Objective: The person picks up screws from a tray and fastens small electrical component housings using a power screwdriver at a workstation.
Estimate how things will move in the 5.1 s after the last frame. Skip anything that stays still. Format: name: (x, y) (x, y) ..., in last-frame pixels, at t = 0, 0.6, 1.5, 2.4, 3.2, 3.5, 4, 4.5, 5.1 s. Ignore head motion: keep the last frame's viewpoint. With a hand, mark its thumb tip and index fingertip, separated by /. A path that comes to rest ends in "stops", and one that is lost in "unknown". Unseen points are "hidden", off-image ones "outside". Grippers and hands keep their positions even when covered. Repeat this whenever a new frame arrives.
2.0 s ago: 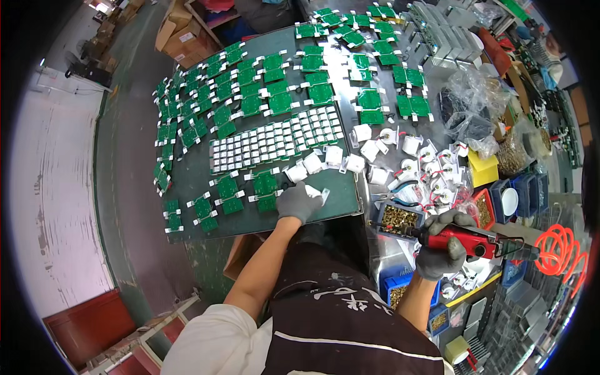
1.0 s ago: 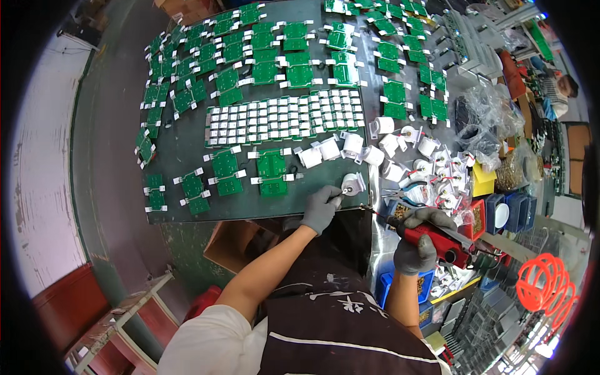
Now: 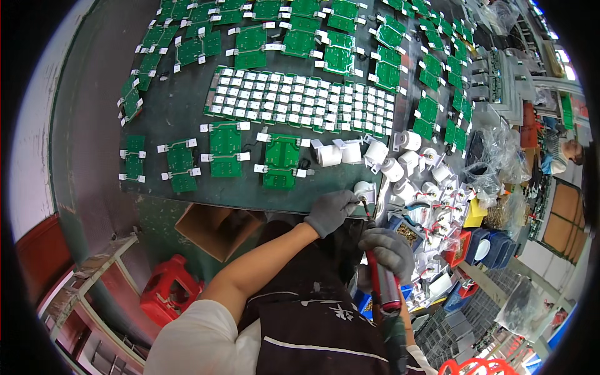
red power screwdriver: (384, 281) (368, 282) (347, 280) (430, 330) (442, 329) (440, 329) (442, 328) (442, 332) (450, 313)
white cylindrical component housing: (365, 192) (364, 193) (361, 193) (472, 200) stops
left hand: (353, 205)/(354, 199) (358, 206)/(359, 189) (351, 203)/(355, 177) (463, 208)/(465, 190) (435, 234)/(435, 229) (437, 233)/(436, 229) (455, 232)/(455, 229) (440, 241)/(443, 240) (382, 201)/(380, 193)
right hand: (358, 263)/(379, 251) (341, 264)/(359, 248) (338, 256)/(346, 240) (431, 315)/(438, 312) (446, 320)/(448, 315) (444, 322)/(446, 316) (444, 321)/(448, 314) (444, 327)/(447, 320) (450, 308)/(455, 297)

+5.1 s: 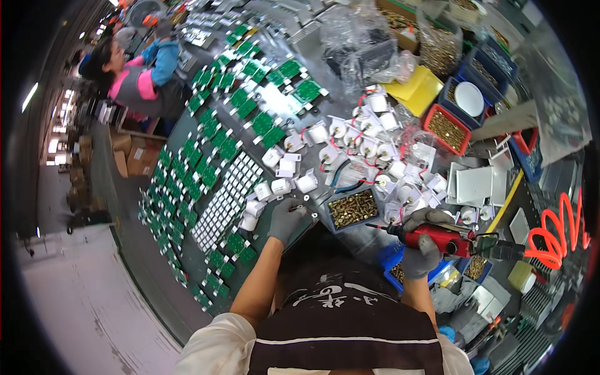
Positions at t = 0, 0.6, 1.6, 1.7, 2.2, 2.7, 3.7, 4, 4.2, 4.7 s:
red power screwdriver: (441, 241) (398, 222) (432, 233) (432, 233) (441, 232) (431, 237) (391, 260) (398, 251) (389, 251) (353, 247)
short red wire: hidden hidden hidden hidden hidden hidden (340, 230) (329, 231) (318, 236) (316, 237)
left hand: (304, 207)/(303, 202) (346, 217)/(349, 206) (359, 213)/(360, 206) (360, 214)/(362, 208) (352, 199)/(355, 196) (347, 198)/(356, 200) (341, 208)/(347, 206) (325, 209)/(338, 206) (307, 224)/(326, 210) (310, 223)/(322, 214)
right hand: (425, 239)/(435, 214) (377, 221)/(386, 195) (418, 232)/(427, 204) (419, 230)/(428, 203) (430, 231)/(440, 201) (417, 237)/(427, 201) (372, 263)/(383, 224) (384, 253)/(394, 214) (380, 254)/(386, 213) (342, 249)/(345, 210)

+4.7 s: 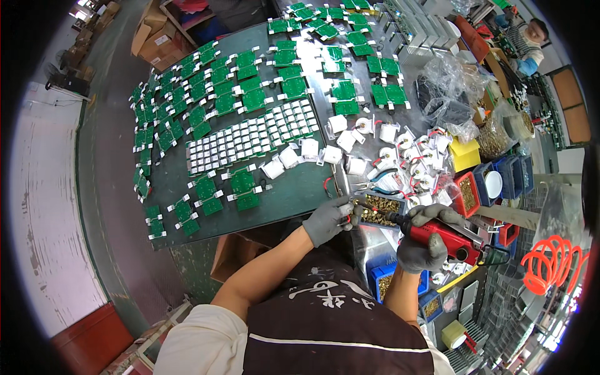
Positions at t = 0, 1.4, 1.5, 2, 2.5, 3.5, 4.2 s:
red power screwdriver: (446, 240) (422, 196) (413, 197) (411, 186) (384, 200) (361, 203) (362, 201)
short red wire: (348, 219) hidden hidden hidden hidden (313, 196) (301, 197)
left hand: (352, 204)/(363, 201) (339, 200)/(344, 201) (338, 203)/(344, 204) (325, 192)/(331, 193) (318, 197)/(322, 205) (310, 193)/(312, 190) (285, 168)/(275, 165)
right hand: (438, 238)/(450, 210) (406, 199)/(412, 172) (401, 199)/(408, 172) (402, 186)/(406, 159) (365, 201)/(374, 175) (339, 198)/(352, 180) (338, 197)/(349, 180)

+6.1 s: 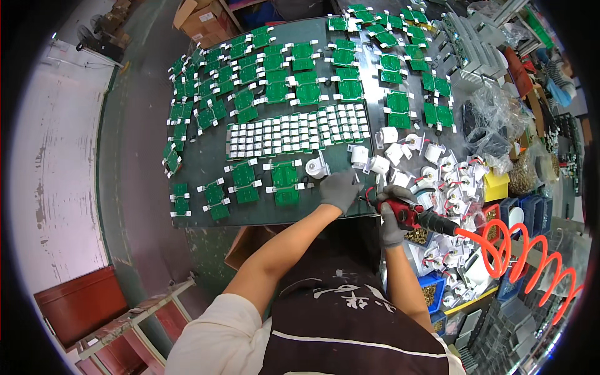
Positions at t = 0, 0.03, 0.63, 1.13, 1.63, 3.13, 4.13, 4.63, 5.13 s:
red power screwdriver: (405, 213) (405, 214) (402, 220) (379, 217) (374, 200) (366, 191) (399, 189) (501, 305) (488, 342)
white cylindrical component housing: (354, 176) (355, 176) (355, 182) (353, 182) (357, 180) (366, 181) (360, 192) (406, 217) (469, 232)
short red wire: hidden hidden hidden hidden hidden hidden (344, 197) (409, 222) (482, 239)
left hand: (357, 188)/(351, 183) (359, 188)/(352, 183) (356, 205)/(352, 204) (353, 194)/(348, 190) (353, 188)/(349, 184) (361, 196)/(349, 181) (361, 201)/(354, 183) (406, 235)/(404, 209) (465, 247)/(464, 226)
right hand: (383, 206)/(397, 191) (384, 206)/(397, 191) (381, 215)/(394, 196) (356, 213)/(370, 191) (347, 197)/(361, 173) (342, 192)/(352, 168) (378, 196)/(386, 164) (495, 301)/(508, 282) (487, 335)/(497, 325)

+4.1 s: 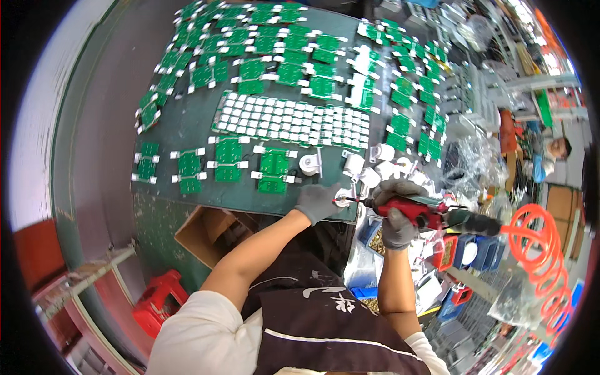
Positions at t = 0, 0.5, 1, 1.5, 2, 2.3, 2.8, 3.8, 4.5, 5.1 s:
red power screwdriver: (412, 212) (461, 321) (442, 352) (433, 355) (422, 366) (416, 364) (424, 356) (459, 340) (456, 294) (447, 280)
white cylindrical component housing: (343, 197) (383, 232) (430, 255) (434, 289) (412, 311) (403, 311) hidden hidden hidden hidden
short red wire: (337, 202) (372, 230) (426, 253) (432, 284) (411, 307) hidden hidden hidden hidden hidden
left hand: (343, 206)/(340, 187) (380, 248)/(382, 223) (424, 268)/(426, 249) (427, 294)/(436, 281) (406, 313)/(413, 306) (397, 317)/(404, 306) (425, 289)/(423, 290) (398, 278)/(402, 271) (366, 262)/(365, 257) (373, 260)/(372, 249)
right hand: (393, 214)/(403, 186) (458, 317)/(468, 304) (443, 345)/(450, 339) (434, 349)/(438, 345) (422, 361)/(426, 358) (420, 357)/(423, 353) (431, 347)/(436, 344) (454, 338)/(466, 325) (450, 297)/(456, 277) (442, 281)/(449, 261)

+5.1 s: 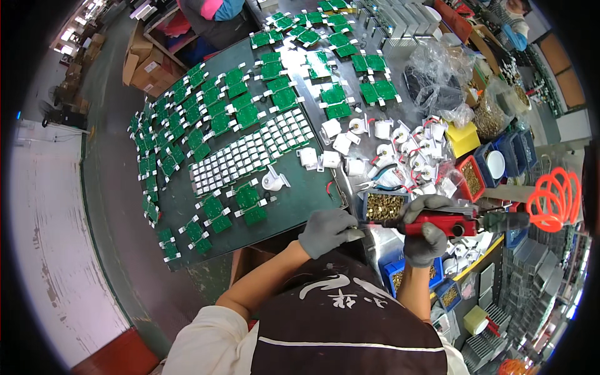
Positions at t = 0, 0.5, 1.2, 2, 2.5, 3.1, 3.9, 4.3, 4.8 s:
red power screwdriver: (441, 223) (457, 224) (472, 245) (471, 231) (477, 229) (471, 220) (327, 160) (293, 151) (293, 154)
white cylindrical component housing: (274, 180) (274, 180) (274, 180) (283, 178) (314, 181) (314, 186) (324, 183) (326, 184) (328, 185)
short red wire: (328, 187) (328, 187) (328, 187) (328, 187) (328, 187) (320, 188) (309, 189) hidden hidden
left hand: (362, 236)/(355, 225) (345, 225)/(342, 217) (359, 227)/(361, 229) (289, 185)/(276, 181) (332, 194)/(319, 184) (347, 192)/(346, 192) (311, 190)/(307, 188) (311, 189)/(308, 187) (316, 191)/(307, 192)
right hand: (431, 227)/(434, 198) (441, 240)/(448, 211) (463, 247)/(465, 223) (474, 236)/(479, 208) (477, 233)/(478, 207) (472, 226)/(474, 193) (312, 169)/(312, 135) (283, 171)/(275, 143) (284, 173)/(273, 154)

